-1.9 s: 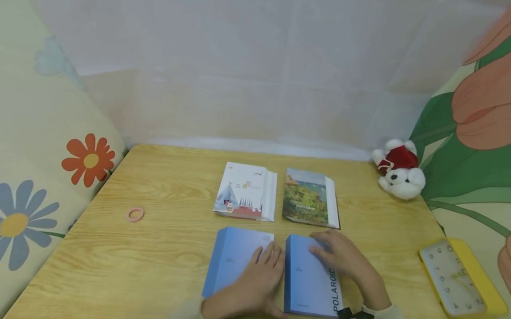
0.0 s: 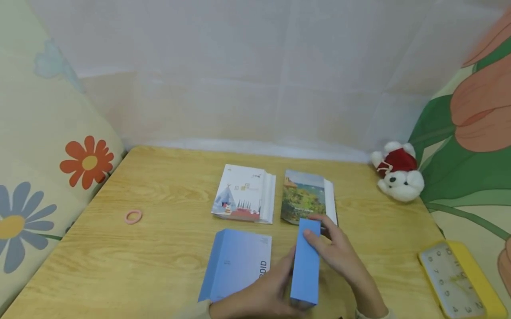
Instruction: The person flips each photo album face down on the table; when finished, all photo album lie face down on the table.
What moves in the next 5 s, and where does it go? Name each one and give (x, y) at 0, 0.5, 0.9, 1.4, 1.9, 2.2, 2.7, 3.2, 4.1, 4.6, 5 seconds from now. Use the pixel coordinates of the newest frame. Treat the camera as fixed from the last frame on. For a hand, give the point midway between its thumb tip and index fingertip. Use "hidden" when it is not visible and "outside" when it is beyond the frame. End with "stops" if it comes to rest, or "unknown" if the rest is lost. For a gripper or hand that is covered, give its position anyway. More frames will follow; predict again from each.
blue Polaroid photo album: (307, 264) (314, 265) (319, 275) stops
blue Polaroid photo album: (236, 264) (236, 264) (236, 264) (236, 264) (238, 269) (235, 268) (225, 260) (239, 251) (242, 262) (235, 265) (242, 270)
left hand: (289, 268) (289, 272) (294, 284) (282, 287) (202, 274) (201, 278) (200, 263) (221, 261) (218, 272) (210, 275) (230, 252)
right hand: (287, 221) (297, 224) (309, 241) (301, 238) (237, 233) (232, 236) (218, 220) (225, 216) (234, 222) (235, 235) (242, 222)

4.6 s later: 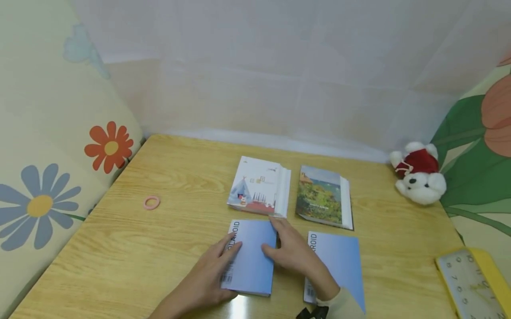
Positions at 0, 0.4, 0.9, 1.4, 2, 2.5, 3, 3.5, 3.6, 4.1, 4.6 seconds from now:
green landscape photo album: (324, 197) (324, 197) (324, 197) (323, 195) (319, 187) (330, 185) (332, 185) (332, 183) (333, 183) (331, 194) (330, 199)
left hand: (225, 265) (246, 243) (295, 195) (286, 203) (297, 182) (319, 186) (315, 190) (313, 196) (312, 196) (305, 201) (301, 204)
right hand: (249, 227) (258, 215) (312, 165) (310, 171) (299, 157) (312, 151) (316, 151) (314, 152) (317, 152) (321, 176) (319, 183)

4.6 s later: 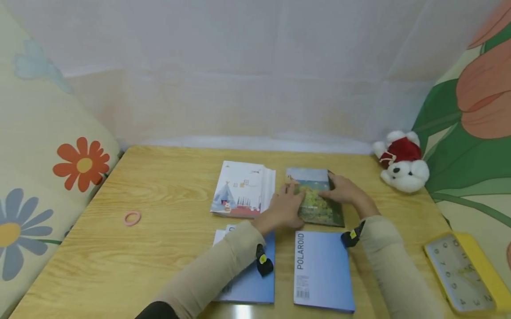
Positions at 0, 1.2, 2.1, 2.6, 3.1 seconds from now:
white illustrated photo album: (244, 190) (245, 189) (247, 182) stops
left hand: (288, 204) (214, 201) (231, 186) (237, 187) (238, 198)
right hand: (305, 181) (234, 168) (233, 148) (237, 152) (237, 152)

